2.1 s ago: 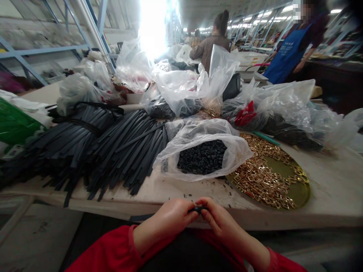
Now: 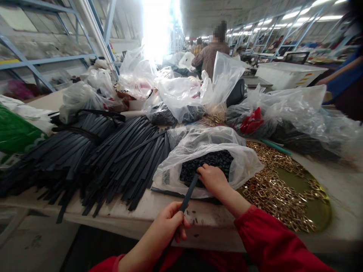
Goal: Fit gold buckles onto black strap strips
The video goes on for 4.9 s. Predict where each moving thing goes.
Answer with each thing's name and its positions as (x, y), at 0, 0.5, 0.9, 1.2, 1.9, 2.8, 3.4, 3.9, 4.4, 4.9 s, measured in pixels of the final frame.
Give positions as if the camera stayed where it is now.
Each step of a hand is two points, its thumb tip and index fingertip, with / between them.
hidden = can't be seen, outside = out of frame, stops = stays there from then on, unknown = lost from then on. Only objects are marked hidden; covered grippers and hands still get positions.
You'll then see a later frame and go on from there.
black strap strip: (181, 210) (181, 208) (187, 216) (196, 225) (191, 233) (195, 233) (195, 250) (208, 230) (200, 219) (200, 215)
small black keeper loop: (200, 172) (205, 185) (214, 195) (244, 205) (213, 221) (200, 230) (201, 244) (202, 234) hidden hidden
gold buckle: hidden hidden hidden hidden hidden hidden hidden hidden (248, 185) (218, 220)
left hand: (185, 214)/(188, 209) (180, 212)/(186, 218) (183, 227)/(190, 215) (164, 238)/(163, 244) (195, 234)/(192, 243) (198, 234)/(198, 242) (196, 260)/outside (204, 236)/(205, 232) (198, 224)/(197, 235) (209, 223)/(209, 225)
right hand: (199, 174)/(200, 175) (205, 182)/(209, 186) (214, 192)/(215, 194) (243, 203)/(243, 204) (217, 222)/(215, 222) (205, 231)/(203, 235) (204, 248)/(201, 235) (199, 243)/(198, 223) (251, 191)/(251, 192) (218, 221)/(222, 220)

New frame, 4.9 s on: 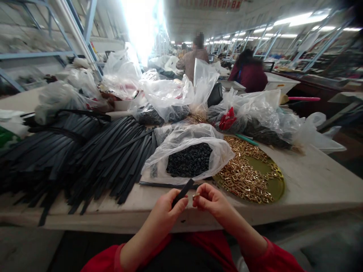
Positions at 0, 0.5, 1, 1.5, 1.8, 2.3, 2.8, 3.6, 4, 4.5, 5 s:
black strap strip: (180, 195) (174, 204) (178, 203) (174, 209) (176, 210) (181, 218) (180, 216) (183, 215) (184, 216) (188, 210) (180, 193)
gold buckle: (195, 196) (184, 211) (188, 205) (182, 219) (182, 216) (186, 210) (186, 208) (181, 218) (181, 219) (181, 211) hidden
left hand: (187, 199)/(188, 202) (181, 208)/(179, 216) (179, 210)/(178, 222) (179, 215)/(183, 214) (179, 215)/(181, 222) (176, 223)/(180, 231) (176, 222)/(180, 227) (184, 222)/(178, 229) (185, 222)/(180, 226) (184, 217)/(179, 220) (179, 197)/(182, 195)
right hand: (194, 196)/(199, 197) (181, 231)/(182, 225) (189, 208)/(189, 202) (179, 232)/(178, 211) (182, 216)/(183, 214) (189, 208)/(190, 204) (188, 208)/(187, 201) (186, 212)/(184, 220) (187, 212)/(187, 220) (184, 213)/(185, 221) (192, 162)/(190, 162)

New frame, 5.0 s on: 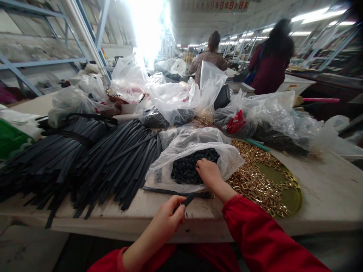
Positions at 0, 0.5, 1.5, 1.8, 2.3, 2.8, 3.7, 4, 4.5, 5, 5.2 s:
black strap strip: (186, 202) (176, 196) (181, 222) (180, 221) (181, 224) (181, 232) (185, 241) (188, 245) (187, 249) (186, 245) (186, 244)
gold buckle: hidden hidden (186, 222) (184, 220) (184, 226) (191, 235) hidden hidden hidden hidden hidden
small black keeper loop: (198, 165) (188, 189) (190, 221) (190, 217) (189, 224) (190, 241) (186, 243) (189, 246) (189, 251) (187, 247) (187, 246)
left hand: (185, 206)/(188, 203) (179, 195)/(179, 200) (185, 227)/(188, 234) (182, 227)/(187, 215) (182, 231)/(183, 221) (187, 234)/(182, 237) (189, 249)/(188, 233) (187, 251)/(189, 240) (187, 259)/(190, 247) (181, 255)/(187, 243) (181, 251)/(186, 239)
right hand: (198, 167)/(197, 168) (188, 190)/(190, 194) (192, 225)/(192, 218) (192, 220)/(191, 215) (201, 217)/(188, 224) (187, 252)/(193, 243) (187, 237)/(192, 239) (193, 243)/(192, 248) (193, 256)/(192, 256) (194, 253)/(188, 252) (193, 245)/(189, 247)

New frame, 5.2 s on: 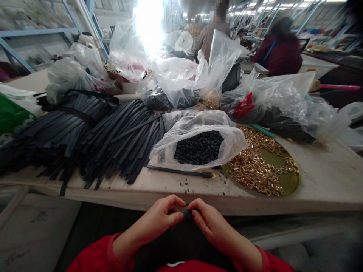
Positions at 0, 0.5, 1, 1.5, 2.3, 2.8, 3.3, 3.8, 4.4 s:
black strap strip: (186, 213) (186, 210) (190, 206) (179, 180) stops
black strap strip: hidden hidden hidden hidden (165, 173) (184, 187) (177, 187) (171, 194) (159, 187)
small black keeper loop: (188, 214) (187, 209) (191, 206) (208, 181) stops
small black keeper loop: hidden hidden hidden hidden hidden hidden hidden (205, 141) (189, 185)
left hand: (182, 217)/(187, 209) (184, 209)/(185, 211) (189, 205)/(192, 215) (174, 179)/(175, 180) (174, 191)/(177, 185) (177, 188)/(184, 180) (183, 180)/(191, 187) (178, 185)/(189, 189) (168, 177)/(176, 170)
right hand: (193, 213)/(189, 214) (192, 209)/(188, 210) (195, 205)/(190, 206) (214, 180)/(216, 176) (182, 196)/(177, 185) (209, 163)/(202, 166) (208, 148)/(209, 146) (207, 144)/(204, 144) (191, 182)/(190, 180)

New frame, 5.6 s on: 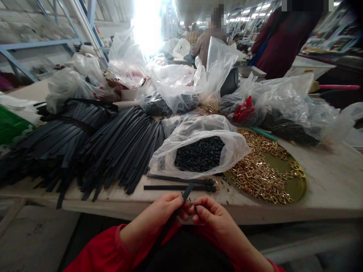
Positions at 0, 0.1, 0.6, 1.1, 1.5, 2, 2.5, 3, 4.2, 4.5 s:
black strap strip: (172, 219) (175, 216) (182, 202) (185, 198) (189, 203) (191, 211) (193, 214) (199, 202) (187, 202) (188, 208)
small black keeper loop: (195, 209) (200, 201) (198, 191) (196, 195) (193, 201) (194, 210) (196, 212) (196, 203) hidden hidden
left hand: (188, 199)/(190, 210) (188, 198)/(191, 207) (189, 199)/(197, 200) (189, 197)/(192, 205) (190, 206)/(192, 217) (191, 212)/(193, 224) (191, 216)/(191, 230) (194, 203)/(198, 196) (194, 202)/(192, 212) (190, 211)/(192, 218)
right hand: (197, 209)/(194, 208) (201, 199)/(199, 197) (202, 190)/(199, 186) (200, 195)/(197, 190) (195, 204)/(195, 200) (197, 210)/(194, 204) (197, 213)/(196, 209) (200, 206)/(200, 197) (197, 207)/(198, 203) (200, 203)/(200, 199)

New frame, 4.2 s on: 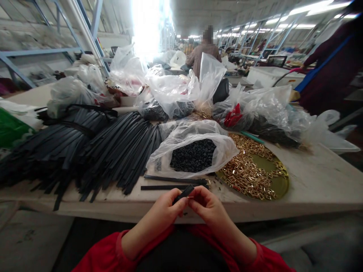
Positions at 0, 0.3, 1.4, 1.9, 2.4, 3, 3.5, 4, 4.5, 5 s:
black strap strip: (180, 196) (181, 202) (185, 201) (189, 200) (185, 188) (180, 176) (176, 180) (176, 184) (178, 189) (179, 190)
gold buckle: (190, 198) (188, 198) (183, 203) (184, 201) hidden hidden hidden hidden hidden hidden
small black keeper loop: hidden hidden hidden hidden (197, 154) (192, 163) (183, 176) (183, 183) (184, 184) (184, 187)
left hand: (187, 196)/(185, 206) (183, 204)/(185, 212) (185, 205)/(182, 211) unknown
right hand: (189, 201)/(191, 197) (192, 197)/(192, 195) (189, 195)/(187, 205) (185, 206)/(189, 207) (197, 157)/(196, 156) (194, 162)/(192, 159) (184, 176)/(180, 173) (185, 181)/(185, 177) (186, 184)/(187, 181) (186, 189)/(185, 185)

